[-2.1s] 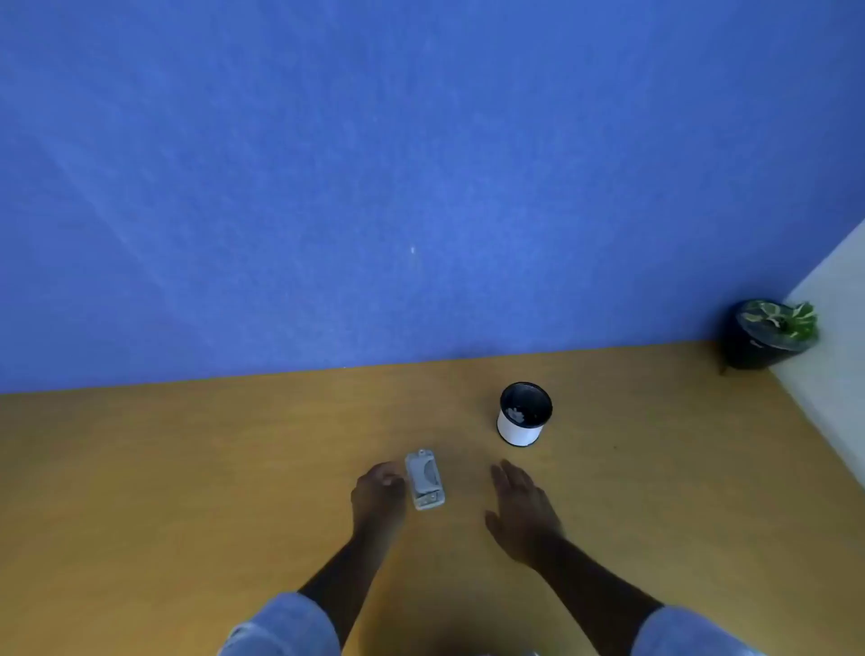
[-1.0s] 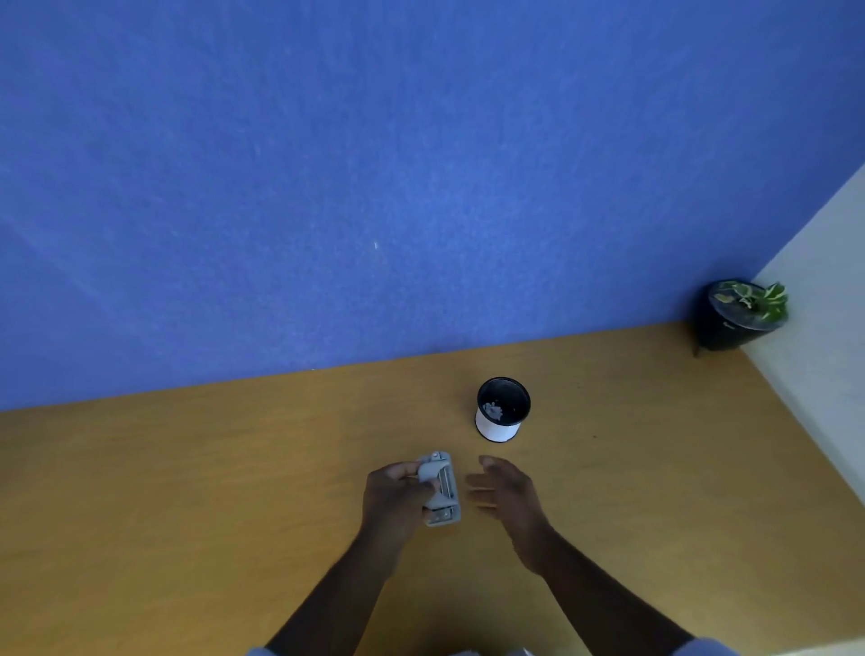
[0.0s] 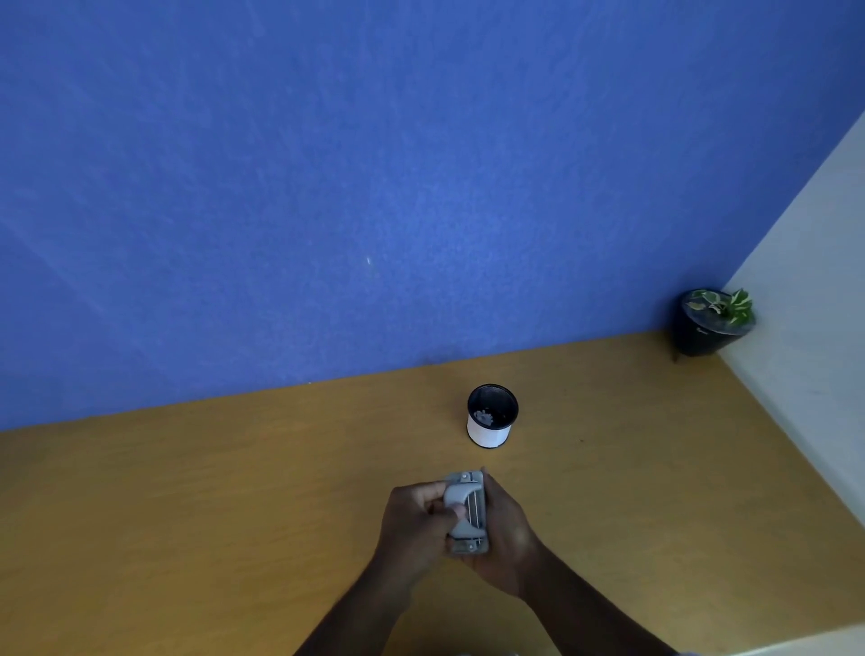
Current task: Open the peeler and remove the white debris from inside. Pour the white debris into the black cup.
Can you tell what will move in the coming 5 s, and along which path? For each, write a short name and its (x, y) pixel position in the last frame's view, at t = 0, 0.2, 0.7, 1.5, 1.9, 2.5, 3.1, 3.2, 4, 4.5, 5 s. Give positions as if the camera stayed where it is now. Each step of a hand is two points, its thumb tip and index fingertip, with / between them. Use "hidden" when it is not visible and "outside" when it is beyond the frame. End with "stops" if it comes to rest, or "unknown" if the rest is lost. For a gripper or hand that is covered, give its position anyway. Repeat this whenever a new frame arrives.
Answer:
grey metal hole punch (peeler): (466, 511) (465, 507) (442, 488) (374, 488) (378, 487) (371, 497) (371, 487) stops
translucent plastic collection tray: hidden hidden (470, 508) (474, 507) (479, 506) (482, 504) (483, 489) (483, 481) (490, 387) (487, 396) (489, 402)
white paper debris: hidden hidden (475, 508) (478, 511) (483, 510) (485, 507) (485, 492) (486, 485) (492, 394) (491, 401) hidden
left hand: (459, 508)/(470, 492) (454, 504)/(461, 492) (430, 487)/(444, 478) (386, 474)/(374, 480) (389, 479)/(374, 473) (379, 476)/(364, 476) (466, 458)/(468, 480) (467, 450)/(470, 469) (477, 375)/(478, 378) (477, 379)/(480, 384) (477, 388)/(480, 392)
right hand: (474, 468)/(439, 491) (477, 465)/(435, 489) (479, 464)/(428, 497) (485, 464)/(442, 495) (490, 463)/(447, 494) (494, 461)/(449, 490) (489, 449)/(456, 475) (492, 443)/(458, 469) (515, 398)/(503, 396) (506, 415)/(492, 396) (502, 415)/(495, 394)

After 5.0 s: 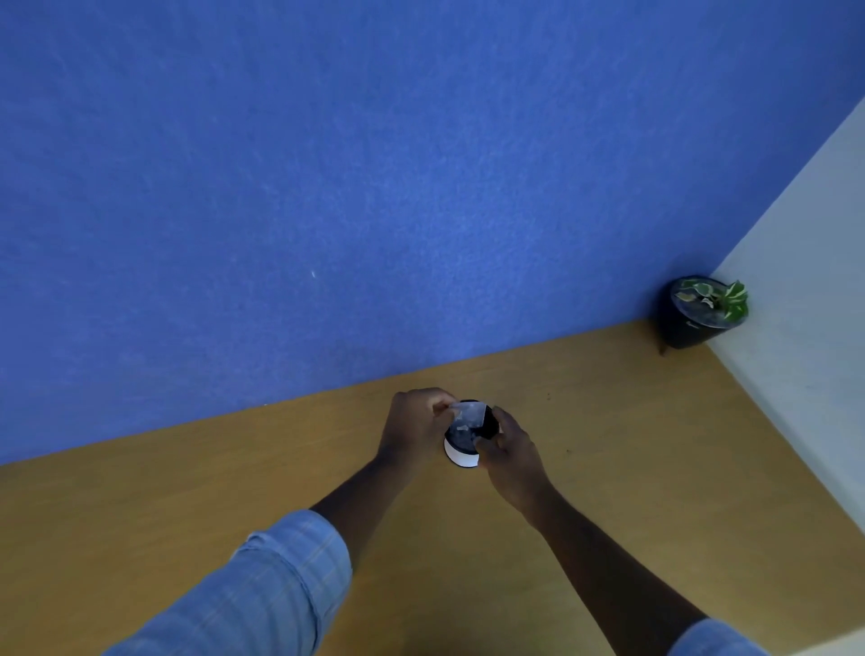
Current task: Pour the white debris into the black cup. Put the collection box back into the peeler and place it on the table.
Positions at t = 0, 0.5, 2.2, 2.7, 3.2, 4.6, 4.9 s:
grey metal hole punch (peeler): (327, 567) (327, 567) (327, 567) (327, 567) (317, 564) (421, 551) (427, 554)
translucent plastic collection tray: (466, 425) (467, 431) (467, 456) (454, 489) (448, 510) (450, 514) hidden
left hand: (452, 409)/(456, 413) (450, 418)/(451, 423) (446, 431)/(448, 426) (304, 524)/(326, 468) (342, 597)/(331, 495) (438, 559)/(425, 479) (444, 559)/(431, 479)
right hand: (481, 439)/(473, 415) (479, 451)/(477, 421) (480, 425)/(442, 438) (458, 454)/(423, 475) (453, 471)/(416, 492) (449, 479)/(407, 490) (444, 479)/(411, 491)

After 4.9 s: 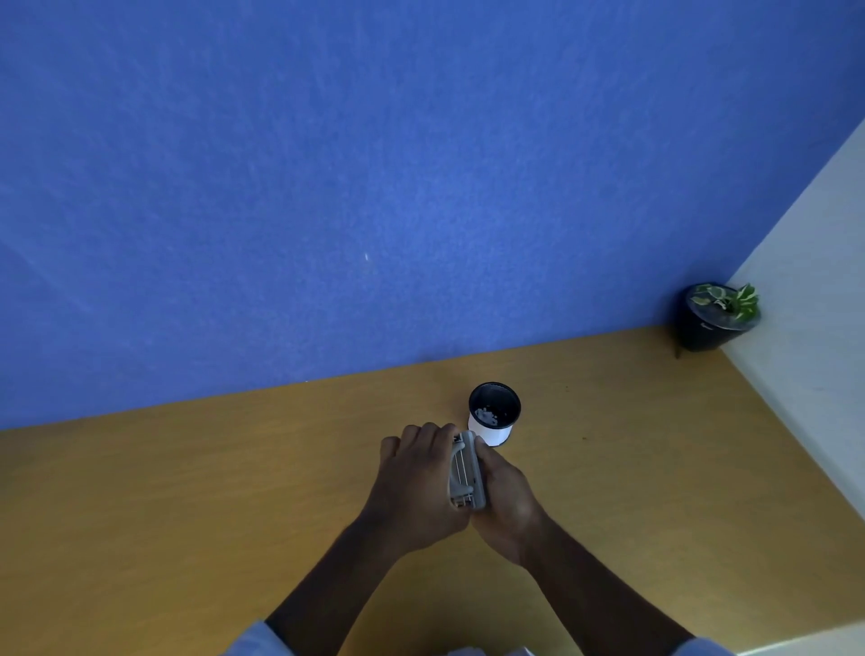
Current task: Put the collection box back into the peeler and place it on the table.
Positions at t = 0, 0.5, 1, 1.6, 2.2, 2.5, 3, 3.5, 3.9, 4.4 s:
grey metal hole punch (peeler): (465, 471) (457, 470) (442, 478) (412, 462) (421, 474) (430, 473) (409, 483) (364, 471) (367, 472) (363, 478)
left hand: (471, 504)/(461, 438) (477, 476)/(443, 418) (426, 474)/(436, 463) (415, 467)/(411, 445) (422, 485)/(423, 455) (397, 460)/(405, 461) (410, 477)/(413, 477) (362, 471)/(366, 472) stops
right hand: (472, 438)/(442, 451) (463, 448)/(437, 456) (455, 452)/(433, 467) (447, 475)/(434, 477) (454, 481)/(437, 488) (453, 479)/(442, 492) (466, 491)/(458, 490) (515, 531)/(524, 479) stops

